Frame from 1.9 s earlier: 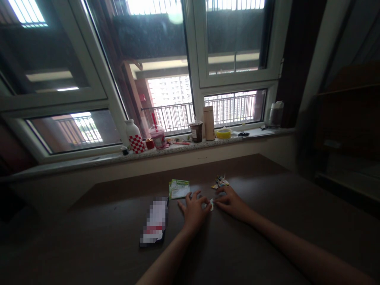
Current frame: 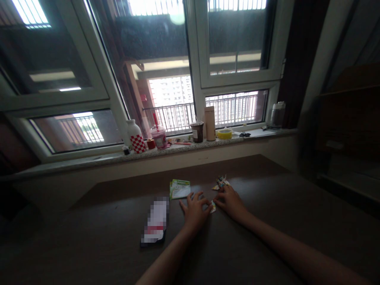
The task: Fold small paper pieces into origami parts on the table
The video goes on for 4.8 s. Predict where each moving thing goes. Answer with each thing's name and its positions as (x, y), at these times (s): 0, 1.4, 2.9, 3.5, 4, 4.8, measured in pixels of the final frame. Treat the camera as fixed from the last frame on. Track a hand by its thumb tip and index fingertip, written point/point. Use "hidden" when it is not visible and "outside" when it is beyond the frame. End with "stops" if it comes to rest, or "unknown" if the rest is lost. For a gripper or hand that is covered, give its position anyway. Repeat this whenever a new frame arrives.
right hand: (214, 200)/(214, 201) (219, 204)/(216, 204) (215, 201)/(215, 202) (215, 207)/(215, 201) (215, 209)/(215, 203) (217, 205)/(215, 204)

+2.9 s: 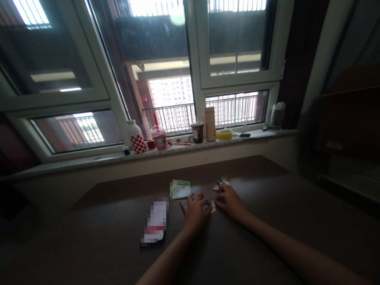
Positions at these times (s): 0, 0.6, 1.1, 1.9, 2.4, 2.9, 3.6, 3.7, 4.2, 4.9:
right hand: (215, 201)/(215, 202) (215, 207)/(215, 202) (215, 210)/(215, 203) (217, 205)/(215, 205) (217, 202)/(214, 200) (218, 203)/(215, 202) (217, 204)/(213, 205) stops

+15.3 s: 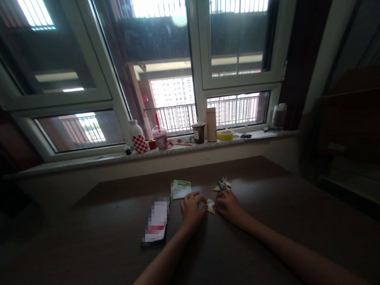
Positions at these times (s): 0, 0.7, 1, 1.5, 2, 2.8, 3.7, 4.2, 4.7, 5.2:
right hand: (215, 208)/(215, 207) (215, 208)/(210, 201) (217, 201)/(214, 202) (217, 205)/(213, 206) (219, 207)/(215, 208) (217, 208)/(214, 208) (216, 202)/(215, 203) (218, 206)/(213, 201) stops

